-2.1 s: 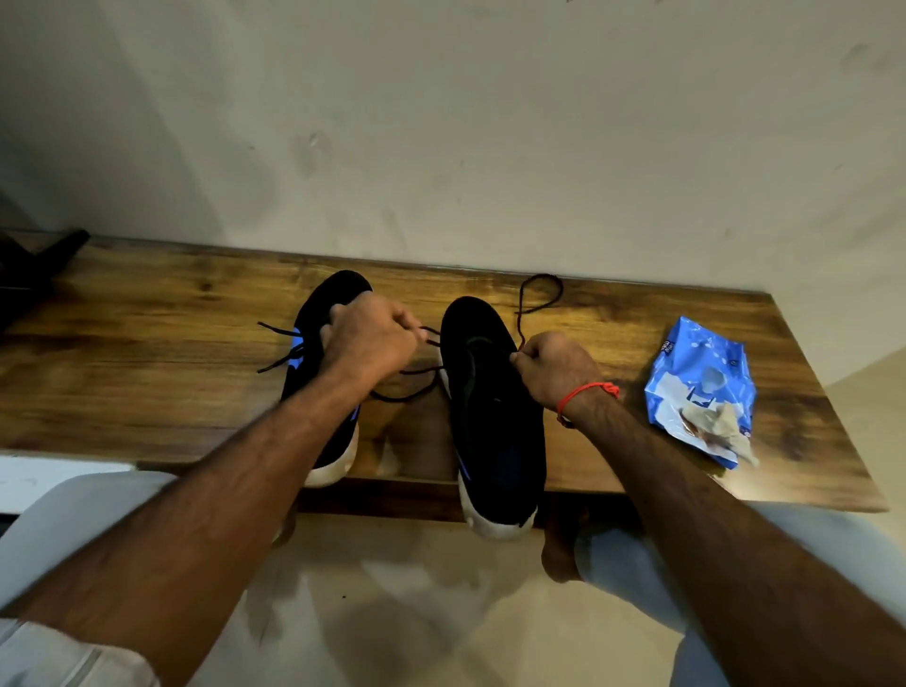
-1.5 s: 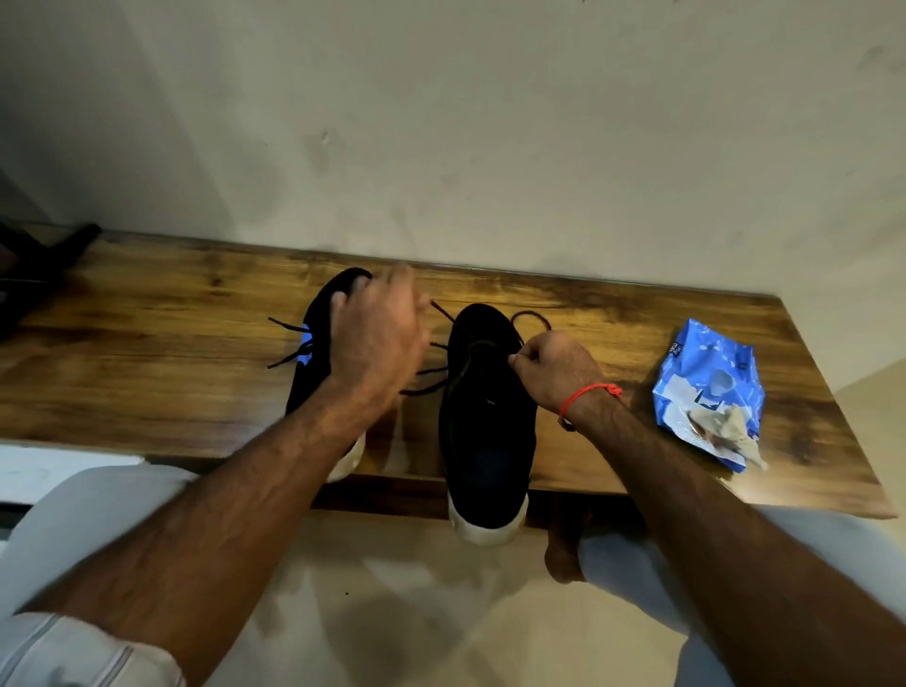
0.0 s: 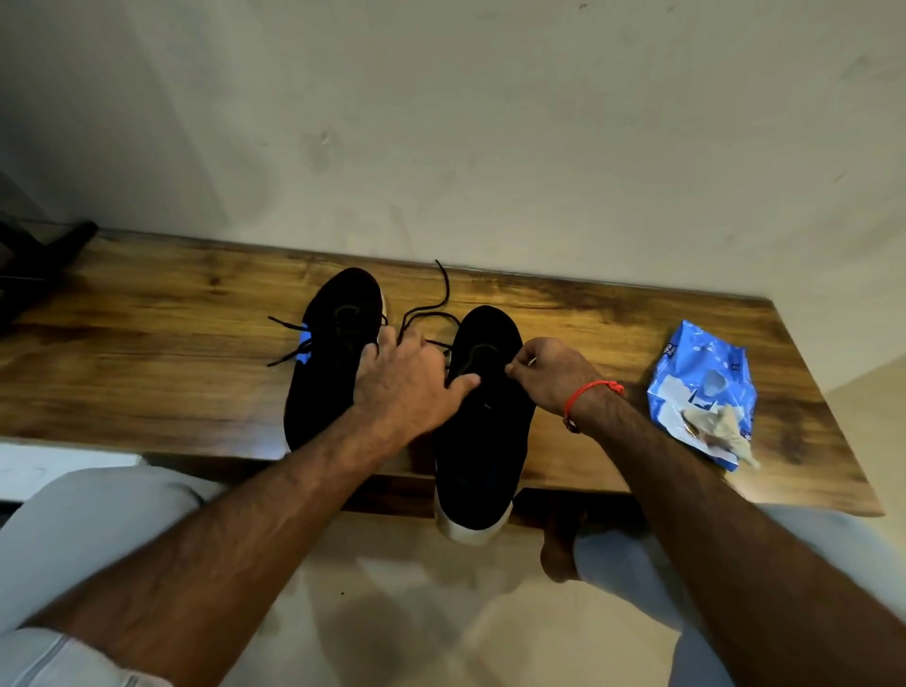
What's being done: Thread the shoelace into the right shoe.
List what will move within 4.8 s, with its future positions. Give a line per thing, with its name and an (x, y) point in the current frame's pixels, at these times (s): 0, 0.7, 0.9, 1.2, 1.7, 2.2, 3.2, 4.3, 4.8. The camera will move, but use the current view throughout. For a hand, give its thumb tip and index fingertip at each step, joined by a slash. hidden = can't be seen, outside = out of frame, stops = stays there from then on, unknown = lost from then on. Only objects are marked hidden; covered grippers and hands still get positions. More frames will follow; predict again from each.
black shoelace: (460, 347) (473, 359) (464, 363) (468, 361) (478, 358) (484, 361) (485, 357) (458, 363) (454, 364)
black sneaker with blue patch and white sole: (483, 422) (471, 427) (472, 430) (470, 427) (468, 429) (466, 432) (466, 431) (467, 435) (461, 439)
left hand: (474, 372)/(430, 366) (461, 375)/(451, 380) (461, 374)/(447, 382) (459, 374)/(446, 381) (459, 377)/(444, 384) (458, 377)/(443, 384) (454, 375)/(440, 383) (440, 382)/(426, 390) (438, 373)/(425, 399)
right hand: (511, 363)/(514, 370) (525, 339)/(538, 328) (468, 373)/(482, 360) (481, 348)/(502, 335) (522, 335)/(548, 310) (529, 328)/(536, 330) (557, 330)/(563, 322) (475, 373)/(474, 360) (458, 385)/(458, 376)

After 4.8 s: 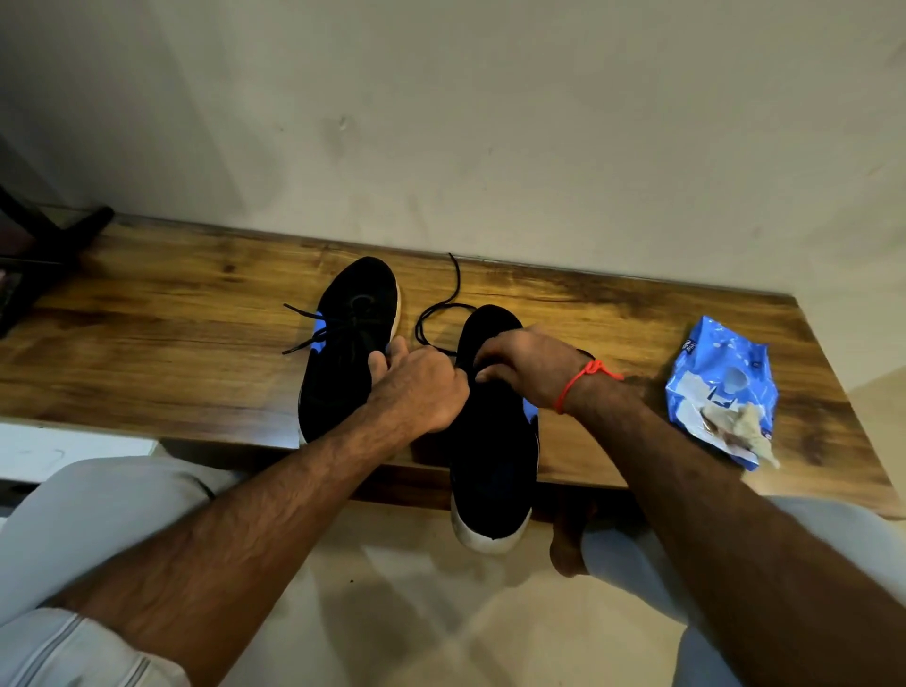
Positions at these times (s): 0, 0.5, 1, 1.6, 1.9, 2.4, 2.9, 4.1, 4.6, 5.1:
black shoelace: (473, 354) (497, 358) (499, 349) (493, 345) (501, 331) (488, 267) (538, 143) (555, 145) (498, 352) (494, 348)
black sneaker with blue patch and white sole: (494, 428) (489, 423) (545, 435) stops
left hand: (457, 363)/(443, 389) (470, 355)/(449, 392) (457, 311)/(462, 298) (422, 203)/(433, 173) outside unknown
right hand: (477, 375)/(476, 367) (560, 308)/(599, 253) (527, 367)/(528, 350) (525, 281)/(519, 298) (597, 81)/(585, 105) outside unknown

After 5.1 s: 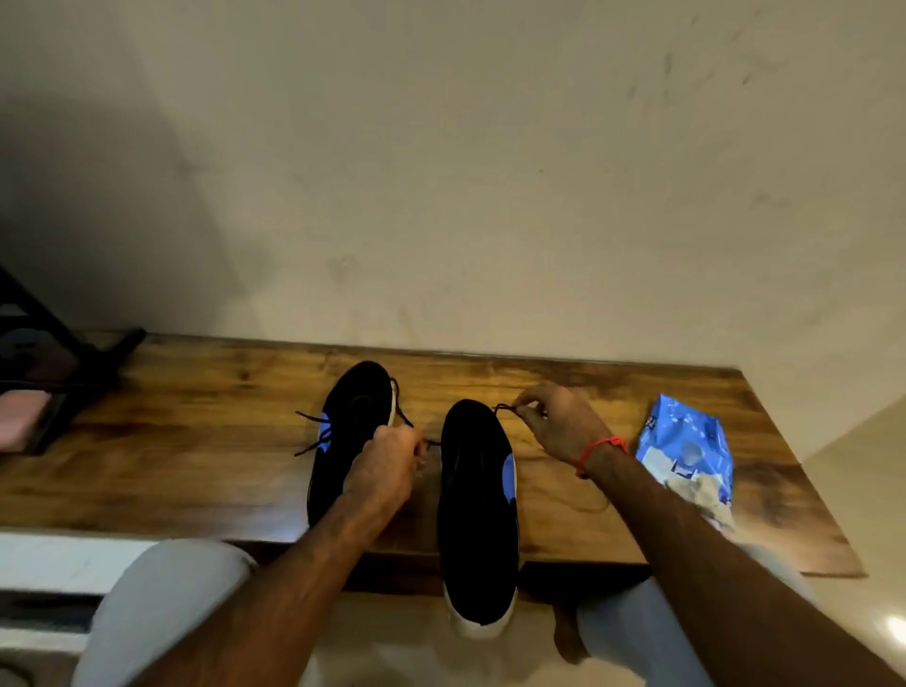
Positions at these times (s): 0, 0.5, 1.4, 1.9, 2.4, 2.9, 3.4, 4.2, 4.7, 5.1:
black shoelace: (474, 439) (478, 439) (478, 440) (467, 443) (468, 441) (462, 443) (466, 441) (466, 442) (460, 447) (440, 433)
left hand: (409, 457)/(422, 460) (478, 461)/(446, 465) (457, 443)/(457, 453) (453, 441)/(460, 441) (456, 439)/(462, 438) (453, 441)/(461, 438) (451, 442)/(461, 439) (454, 438)/(461, 440) (450, 442)/(455, 444) (375, 369)/(381, 369)
right hand: (521, 411)/(514, 413) (498, 434)/(487, 437) (482, 420)/(477, 419) (475, 444)/(475, 446) (472, 440)/(472, 448) (465, 441)/(464, 448) (470, 441)/(471, 446) (465, 449)/(469, 457) (464, 446)/(467, 448) (447, 446)/(456, 436)

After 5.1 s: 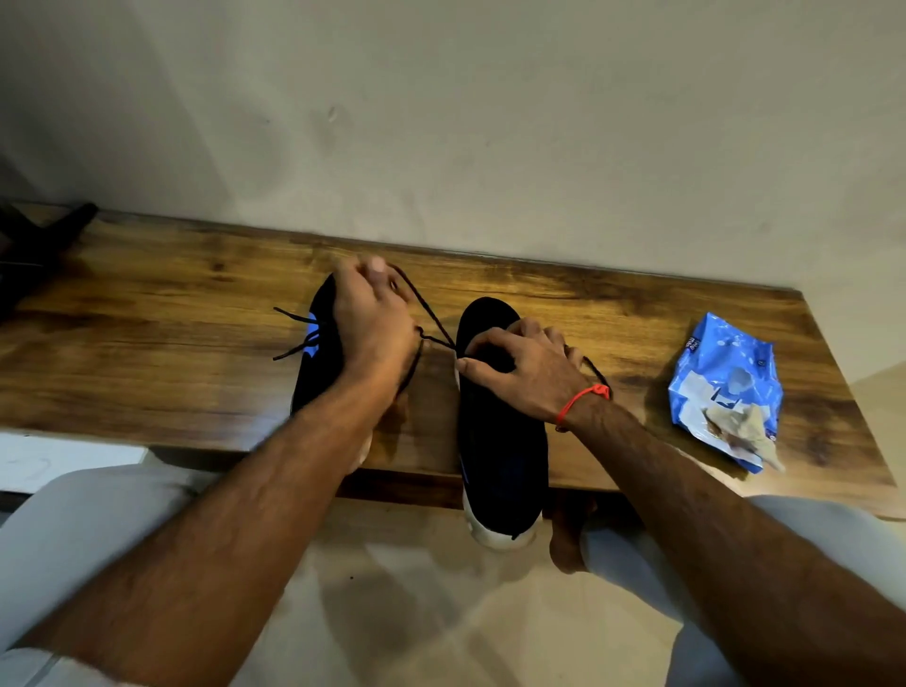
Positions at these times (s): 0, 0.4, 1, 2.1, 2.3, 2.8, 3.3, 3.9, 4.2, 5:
black shoelace: (450, 343) (451, 358) (453, 352) (456, 329) (463, 343) (455, 326) (474, 290) (490, 293) (495, 288) (472, 264)
left hand: (371, 259)/(379, 260) (454, 368)/(449, 374) (449, 365)/(441, 367) (454, 271)/(437, 249) (490, 277)/(472, 243) (469, 274)/(470, 256) (419, 243)/(414, 222) (285, 237)/(276, 214) (322, 250)/(308, 221) (317, 190)/(312, 162)
right hand: (458, 358)/(468, 348) (462, 364)/(460, 348) (466, 362)/(463, 350) (502, 318)/(496, 308) (463, 327)/(464, 324) (458, 305)/(464, 290) (473, 298)/(471, 321) (552, 305)/(554, 312) (546, 307)/(549, 323) (487, 316)/(485, 263)

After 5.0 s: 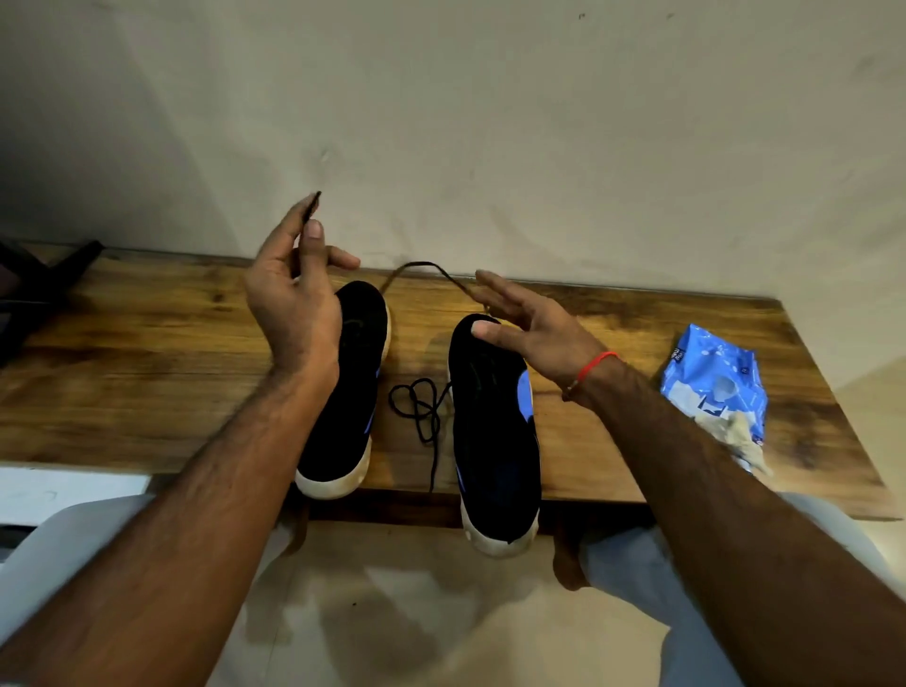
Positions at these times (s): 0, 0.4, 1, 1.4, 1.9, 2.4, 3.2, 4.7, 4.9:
black shoelace: (460, 288) (443, 358) (441, 336) stops
left hand: (312, 225)/(307, 200) (437, 296)/(451, 279) (493, 368)/(494, 360) (498, 375)/(493, 368) (496, 369)/(491, 364) (495, 368)/(491, 360) (491, 369)/(487, 363) (485, 371)/(484, 358) (497, 383)/(485, 355)
right hand: (477, 336)/(473, 286) (488, 363)/(505, 371) (501, 370)/(505, 389) (514, 368)/(505, 377) (515, 365)/(506, 377) (516, 367)/(504, 373) (520, 368)/(503, 372) (503, 373)/(507, 375) (506, 371)/(505, 373)

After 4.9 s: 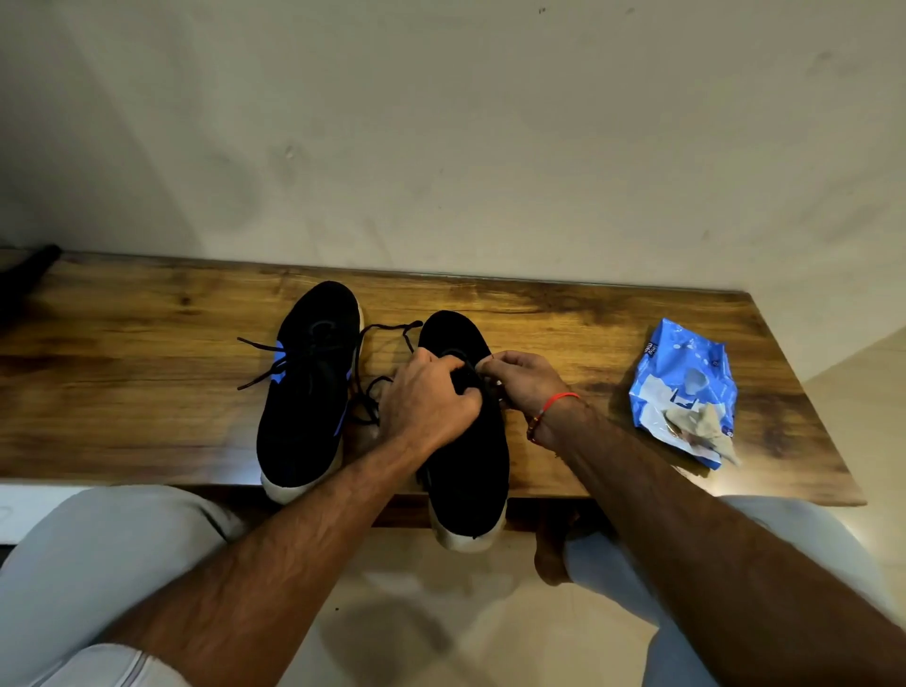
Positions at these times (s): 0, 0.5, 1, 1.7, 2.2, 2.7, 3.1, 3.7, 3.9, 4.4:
black shoelace: (411, 340) (452, 360) (473, 363) (514, 371) (509, 375) (470, 372) (460, 369) (458, 366) (456, 357) (469, 305)
left hand: (471, 380)/(459, 353) (442, 372)/(417, 374) (428, 366)/(418, 374) (427, 367)/(416, 386) (430, 366)/(416, 395) (426, 351)/(434, 348) (436, 367)/(428, 362) (425, 359)/(423, 367) (436, 338)/(440, 350) (444, 131)/(471, 153)
right hand: (480, 368)/(478, 370) (486, 359)/(484, 337) (491, 364)/(491, 346) (570, 369)/(569, 357) (529, 367)/(531, 355) (475, 369)/(481, 370) (475, 371)/(480, 374) (477, 366)/(477, 365) (462, 355)/(464, 359) (493, 136)/(490, 136)

